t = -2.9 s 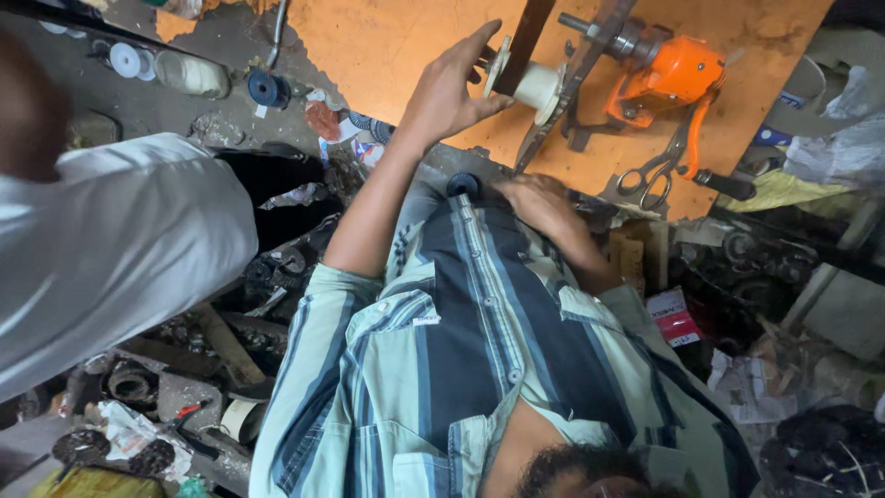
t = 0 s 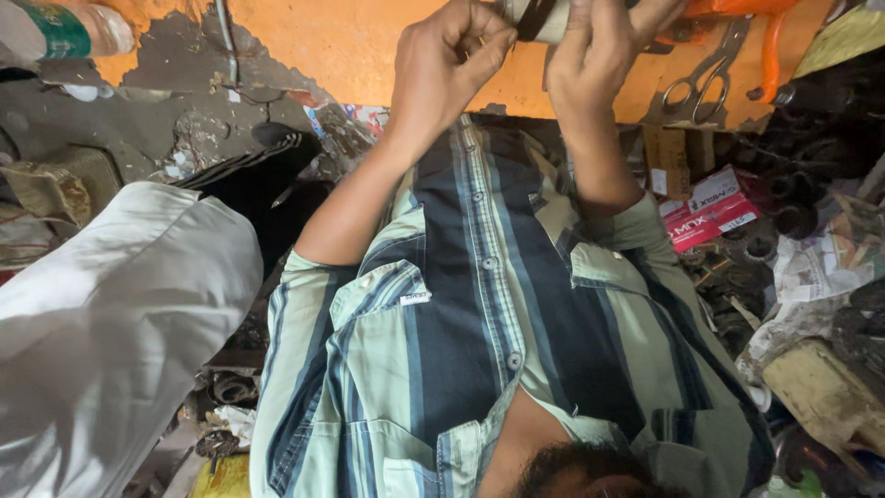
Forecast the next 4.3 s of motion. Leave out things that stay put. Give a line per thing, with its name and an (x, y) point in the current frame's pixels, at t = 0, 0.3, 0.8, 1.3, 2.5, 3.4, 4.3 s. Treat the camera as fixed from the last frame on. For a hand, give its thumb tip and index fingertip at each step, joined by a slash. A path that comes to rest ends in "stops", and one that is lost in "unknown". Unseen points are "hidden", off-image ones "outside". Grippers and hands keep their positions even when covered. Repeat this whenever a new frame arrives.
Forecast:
metal scissors: (705, 76) (705, 76) (705, 76) (705, 76) (705, 76) (673, 87) (562, 102)
coil winding frame with white spools: (539, 17) (543, 12) outside outside outside stops
left hand: (506, 37)/(494, 37) (507, 31)/(502, 23) (532, 33)/(540, 13) (520, 8)/outside (518, 16)/(512, 4) outside (531, 25)/(525, 7)

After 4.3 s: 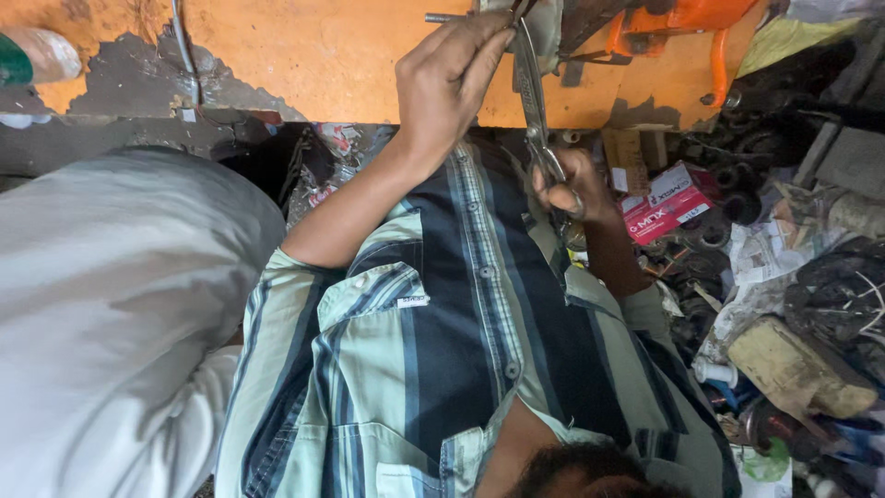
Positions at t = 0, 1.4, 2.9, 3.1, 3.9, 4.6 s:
metal scissors: (534, 111) (613, 64) stops
orange winder crank handle: (719, 69) (671, 18) hidden outside outside outside
coil winding frame with white spools: (546, 25) (546, 25) hidden outside outside outside
left hand: (504, 36)/(499, 19) (450, 124)/(458, 113) (424, 105)/(433, 92) (427, 103)/(435, 90) (425, 100)/(433, 88) (424, 108)/(432, 96)
right hand: (562, 199)/(541, 186) (687, 69)/(694, 43) unknown

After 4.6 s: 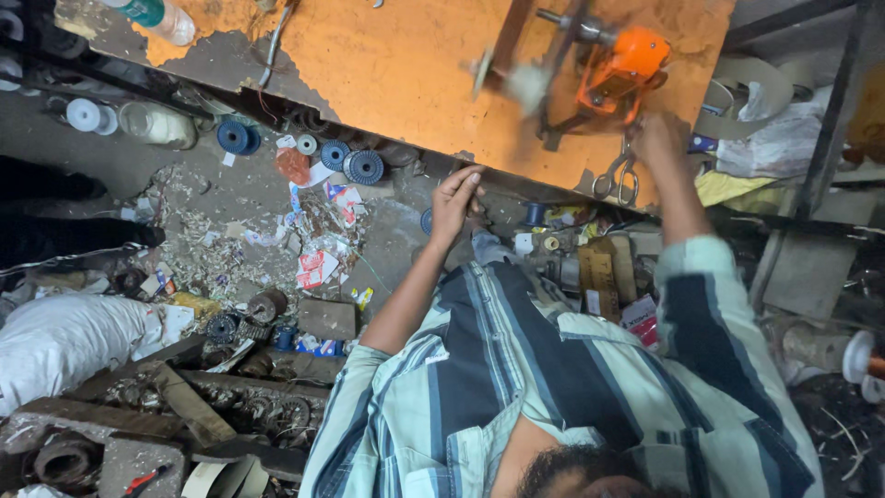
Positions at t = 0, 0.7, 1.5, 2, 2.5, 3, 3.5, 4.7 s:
orange winder crank handle: (633, 111) (691, 42) (707, 54) (632, 125) (692, 54) (646, 132) (686, 41) (637, 115)
coil winding frame with white spools: (532, 41) (537, 49) (550, 27) (541, 28) (555, 17) (557, 6) (551, 33) (555, 25)
left hand: (475, 178)/(482, 170) (472, 183)/(479, 174) (472, 184)/(478, 174) (470, 187)/(477, 178) (464, 193)/(471, 183) (466, 187)/(473, 177) stops
right hand: (630, 128)/(638, 127) (699, 27)/(702, 23) (727, 65)/(727, 46) (633, 153)/(638, 146) (669, 47)/(684, 40) (652, 169)/(656, 156) (690, 53)/(694, 44) (635, 148)/(639, 140)

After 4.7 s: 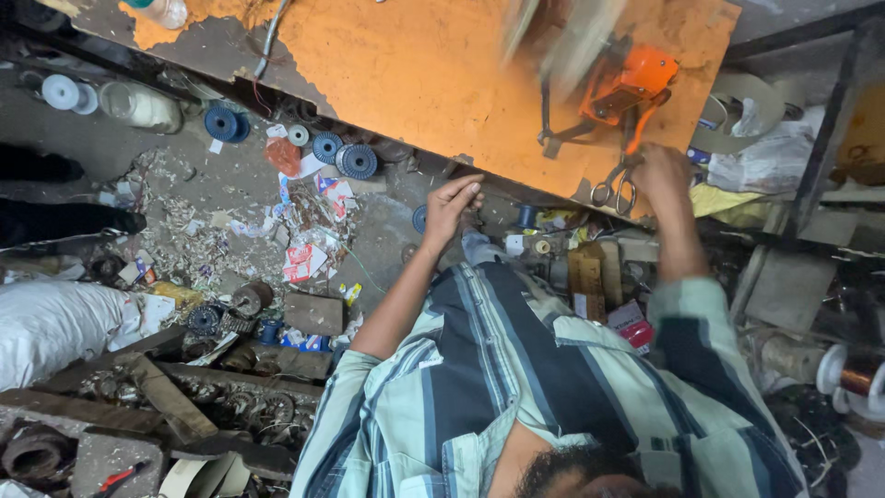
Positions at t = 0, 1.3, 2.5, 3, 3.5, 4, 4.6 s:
orange winder crank handle: (640, 127) (716, 65) (635, 117) (715, 65) (655, 137) (678, 91) (716, 90)
right hand: (636, 159)/(641, 152) (737, 67)/(739, 51) (634, 134)/(644, 130) (730, 60)/(737, 52) (660, 174)/(660, 160) (671, 58)/(667, 66) (739, 93)/(731, 76)

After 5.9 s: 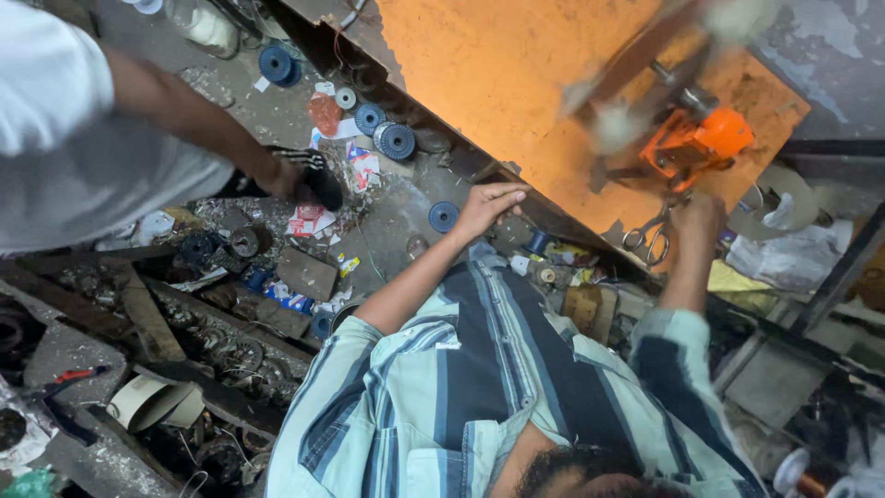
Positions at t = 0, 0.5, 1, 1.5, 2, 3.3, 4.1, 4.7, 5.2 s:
orange winder crank handle: (687, 180) (790, 137) (697, 183) (762, 130) (715, 196) (751, 126) (779, 122) (750, 187) (711, 160)
coil winding frame with white spools: (657, 72) (632, 86) (638, 72) (636, 78) (631, 82) (629, 74) (636, 75) (640, 79) (643, 67)
right hand: (682, 199)/(687, 188) (817, 140)/(819, 127) (682, 215)/(696, 207) (772, 121)/(771, 123) (728, 237)/(726, 221) (765, 118)/(755, 127) (779, 115)/(789, 107) (770, 218)/(770, 199) (686, 172)/(691, 168)

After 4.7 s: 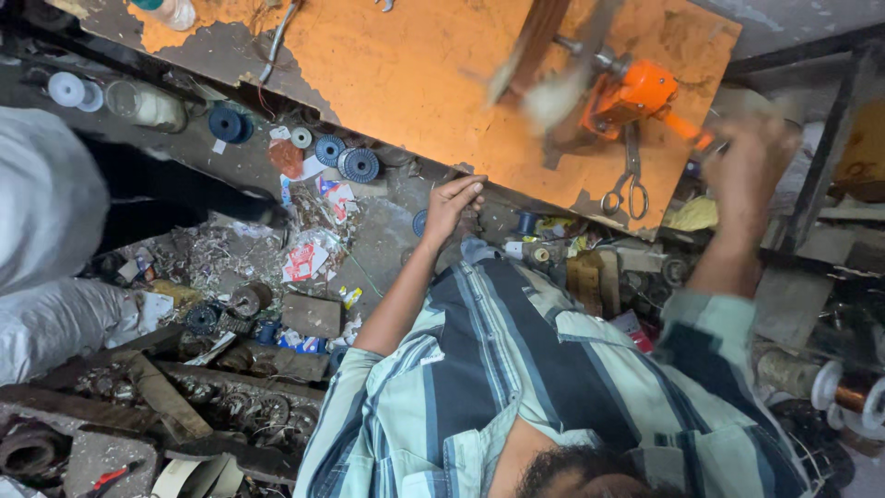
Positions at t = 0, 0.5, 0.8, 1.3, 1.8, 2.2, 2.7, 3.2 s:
orange winder crank handle: (687, 130) (647, 112) (663, 140) (657, 107) (691, 112) (652, 104) (695, 110) (660, 107)
coil winding frame with white spools: (556, 53) (559, 40) (569, 35) (554, 46) (549, 49) (550, 54) (551, 55) (543, 61)
right hand: (714, 156)/(708, 137) (627, 129)/(632, 125) (685, 178)/(683, 160) (639, 101)/(651, 96) (727, 133)/(719, 118) (648, 113)/(652, 102) (737, 135)/(725, 110) (654, 113)/(657, 106)

